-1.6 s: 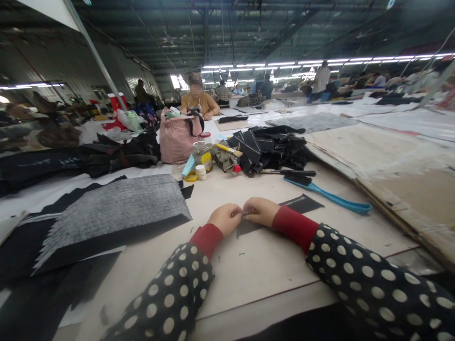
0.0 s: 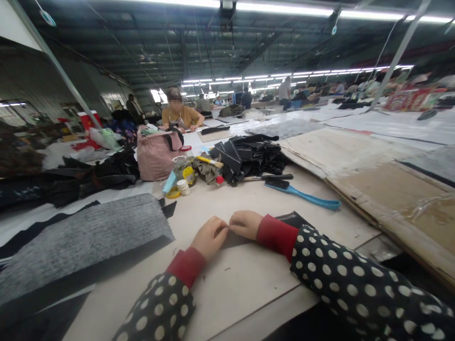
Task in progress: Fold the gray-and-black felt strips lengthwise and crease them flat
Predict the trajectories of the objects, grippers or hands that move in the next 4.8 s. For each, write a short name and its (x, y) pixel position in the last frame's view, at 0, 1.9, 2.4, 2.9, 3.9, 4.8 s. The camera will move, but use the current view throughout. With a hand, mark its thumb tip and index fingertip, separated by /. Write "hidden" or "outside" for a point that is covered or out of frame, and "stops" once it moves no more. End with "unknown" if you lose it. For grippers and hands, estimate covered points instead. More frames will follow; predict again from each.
gray-and-black felt strip: hidden hidden hidden (372, 98) (221, 219) (229, 207)

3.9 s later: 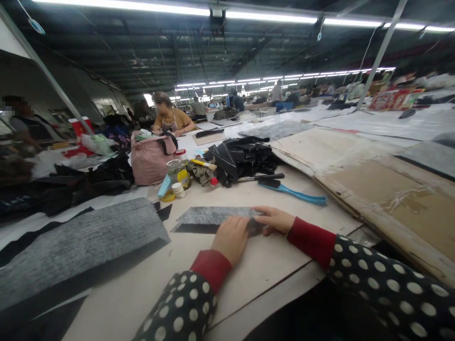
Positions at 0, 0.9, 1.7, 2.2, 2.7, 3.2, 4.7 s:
gray-and-black felt strip: (215, 219) (223, 207) (135, 198) (217, 245) (239, 232) (224, 227) (245, 219)
gray-and-black felt strip: hidden (245, 215) (328, 153) (331, 158) (336, 165) (341, 173) (341, 173)
left hand: (246, 233)/(250, 225) (223, 210)/(223, 211) (90, 207)/(87, 207) (259, 235)/(261, 224) (262, 245)/(268, 244) (249, 235)/(253, 233) (151, 253)/(161, 252)
right hand: (252, 217)/(249, 209) (264, 217)/(255, 208) (372, 140)/(357, 142) unknown

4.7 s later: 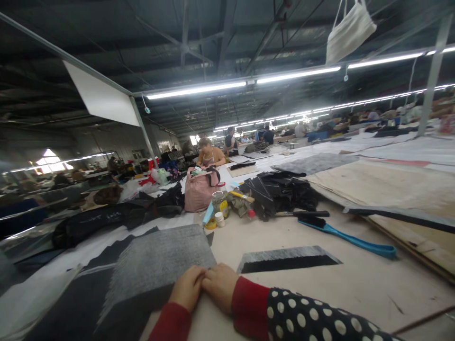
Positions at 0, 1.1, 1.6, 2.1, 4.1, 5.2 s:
dark felt strip: (160, 294) hidden hidden (206, 329) (285, 259) (279, 261)
right hand: (204, 292)/(204, 288) (198, 302)/(195, 288) (198, 305)/(191, 287) (236, 279)/(232, 297) (312, 249)/(313, 248) (315, 254)/(320, 254)

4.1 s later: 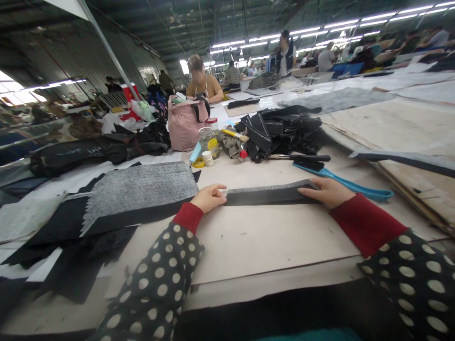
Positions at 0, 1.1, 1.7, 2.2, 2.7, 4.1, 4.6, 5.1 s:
gray-and-black felt strip: (269, 189) (269, 189) (274, 188) (269, 192) (278, 189) (259, 207) stops
dark felt strip: (269, 197) (262, 198) (263, 198) (262, 200) (268, 197) (246, 215) stops
left hand: (227, 200)/(227, 190) (228, 200)/(229, 189) (229, 200)/(230, 198) (215, 188)/(219, 190) (261, 209)/(260, 194) (304, 211)/(311, 208) (303, 210)/(311, 208) (302, 210)/(313, 203)
right hand: (300, 190)/(301, 190) (301, 195)/(306, 195) (312, 199)/(306, 196) (311, 198)/(302, 190) (276, 218)/(274, 196) (316, 201)/(314, 206) (319, 208)/(308, 204) (316, 210)/(308, 208)

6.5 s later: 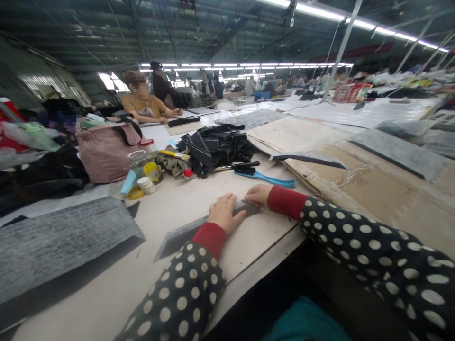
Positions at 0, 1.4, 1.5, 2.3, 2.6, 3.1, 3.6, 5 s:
gray-and-black felt strip: (205, 222) (204, 217) (206, 216) (228, 208) (230, 208) (223, 210) (222, 213) (212, 218)
dark felt strip: (199, 230) (203, 225) (203, 225) (232, 216) (232, 216) (224, 220) (222, 222) (208, 229)
left hand: (244, 212)/(236, 197) (231, 209)/(237, 208) (232, 210)/(238, 211) (228, 209)/(233, 204) (229, 209)/(234, 209) (215, 214)/(220, 209) (214, 216)/(223, 215) (188, 231)/(196, 224)
right hand: (246, 199)/(246, 204) (248, 205)/(241, 206) (247, 206)/(242, 208) (248, 205)/(235, 202) (245, 207)/(239, 208) (233, 211)/(235, 206) (225, 216)/(228, 216) (210, 224)/(199, 224)

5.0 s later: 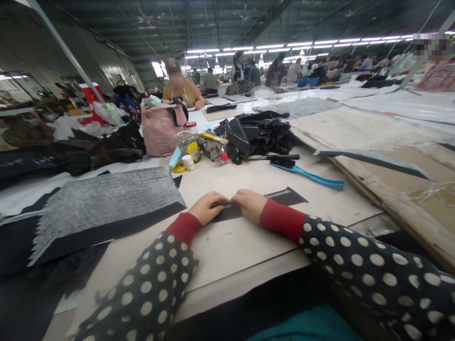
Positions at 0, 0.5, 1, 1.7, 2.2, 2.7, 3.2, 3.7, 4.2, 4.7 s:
gray-and-black felt strip: (245, 201) (242, 203) (269, 247) (266, 243) (267, 246) (270, 247) (268, 247) (266, 249) (269, 245) (262, 196)
dark felt strip: (240, 210) (242, 210) (264, 253) (260, 251) (262, 253) (264, 254) (263, 254) (261, 255) (264, 253) (259, 205)
left hand: (223, 207)/(230, 203) (226, 214)/(230, 206) (222, 210)/(225, 190) (215, 204)/(220, 203) (208, 207)/(219, 209) (223, 207)/(229, 197) (223, 206)/(231, 204) (226, 207)/(230, 209) (228, 207)/(229, 203) (224, 205)/(225, 206)
right hand: (243, 206)/(232, 204) (248, 209)/(242, 206) (255, 224)/(252, 222) (232, 203)/(226, 202) (232, 206)/(226, 207) (234, 198)/(228, 199) (238, 200)/(232, 201) (237, 204)/(237, 207) (240, 219)/(242, 209) (236, 203)/(234, 201)

